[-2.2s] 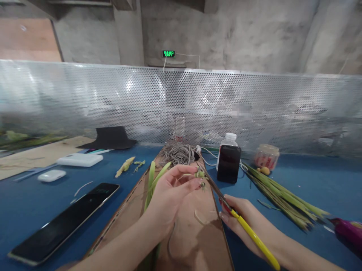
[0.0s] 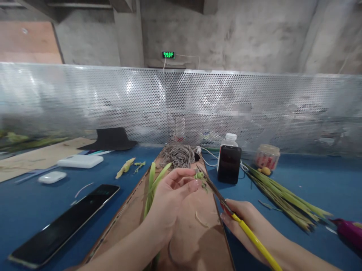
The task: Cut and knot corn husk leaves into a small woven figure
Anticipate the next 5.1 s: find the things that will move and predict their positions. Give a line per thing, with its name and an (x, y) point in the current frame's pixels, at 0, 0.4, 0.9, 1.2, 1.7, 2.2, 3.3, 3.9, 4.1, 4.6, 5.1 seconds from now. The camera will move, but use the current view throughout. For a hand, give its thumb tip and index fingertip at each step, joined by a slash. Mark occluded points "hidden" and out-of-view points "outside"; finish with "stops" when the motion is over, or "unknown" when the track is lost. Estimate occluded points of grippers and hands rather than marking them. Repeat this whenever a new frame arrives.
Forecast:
red and yellow scissors: (233, 215) (234, 217) (233, 216) (233, 217) (233, 218) (234, 213) (235, 212) (235, 213) (235, 213) (231, 193) (232, 200)
small woven corn husk figure: (200, 178) (200, 177) (200, 177) (200, 177) (199, 177) (194, 172) (202, 176) (202, 177) (202, 177) (199, 177) (219, 202)
left hand: (198, 182)/(192, 174) (199, 181)/(192, 173) (199, 180)/(193, 173) (199, 179)/(194, 175) (198, 179)/(191, 177) (193, 174)/(188, 170) (200, 177)/(194, 174) (200, 177)/(195, 175) (200, 177)/(195, 176) (200, 179)/(197, 174) (217, 203)/(212, 195)
right hand: (220, 216)/(229, 225) (220, 217)/(231, 227) (219, 215)/(226, 227) (220, 215)/(226, 228) (220, 217)/(228, 230) (221, 210)/(226, 225) (222, 215)/(227, 222) (222, 218)/(226, 223) (221, 217)/(228, 224) (225, 194)/(237, 199) (230, 201)/(224, 187)

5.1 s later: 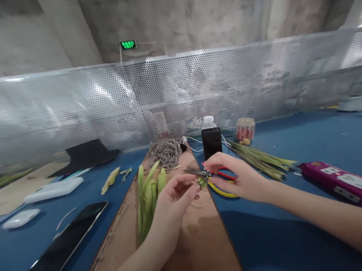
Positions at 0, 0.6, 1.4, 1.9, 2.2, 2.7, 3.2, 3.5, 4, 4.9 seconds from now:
small woven corn husk figure: (202, 183) (207, 189) (203, 191) (202, 190) (200, 184) (201, 183) (203, 185) (202, 184) (204, 185) (202, 187)
left hand: (199, 184)/(195, 178) (205, 189)/(201, 182) (206, 194)/(201, 183) (202, 188)/(202, 191) (196, 182)/(197, 185) (195, 182)/(197, 183) (204, 190)/(205, 186) (205, 190)/(202, 184) (206, 191)/(202, 185) (200, 184)/(205, 184)
right hand: (212, 178)/(205, 168) (209, 192)/(207, 188) (206, 195)/(209, 195) (208, 191)/(210, 197) (210, 186)/(205, 180) (206, 183)/(203, 181) (206, 180)/(203, 179) (206, 187)/(202, 178) (206, 188)/(201, 182) (210, 188)/(198, 170)

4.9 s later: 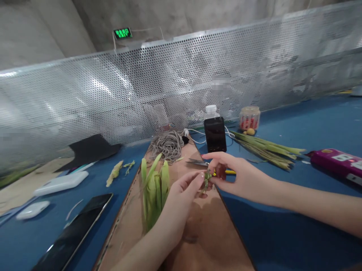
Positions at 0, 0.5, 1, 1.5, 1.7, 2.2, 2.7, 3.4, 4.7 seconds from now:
small woven corn husk figure: (207, 178) (207, 178) (207, 182) (207, 180) (206, 177) (203, 173) (203, 172) (128, 156) (127, 164)
left hand: (204, 174)/(210, 174) (207, 177)/(207, 174) (208, 181)/(206, 180) (203, 175)/(206, 174) (202, 173)/(206, 174) (200, 171)/(200, 171) (198, 169)/(200, 169) (128, 150)/(127, 153) (157, 170)/(156, 167)
right hand: (215, 178)/(202, 160) (213, 176)/(208, 169) (213, 180)/(210, 181) (214, 178)/(211, 179) (213, 176)/(209, 176) (211, 169)/(216, 180) (209, 184)/(216, 190) (207, 181)/(212, 191) (204, 198)/(206, 196)

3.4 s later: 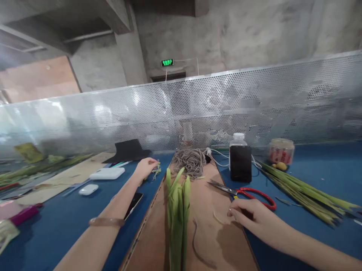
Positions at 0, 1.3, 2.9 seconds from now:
bunch of wide green corn husk leaves: (178, 211) (178, 211) (170, 226)
thin corn husk trimming: (218, 221) (218, 221) outside
left hand: (159, 161)/(158, 163) (181, 185)/(179, 181) (187, 185)/(185, 187)
right hand: (229, 209)/(234, 221) (225, 226)/(226, 225) outside

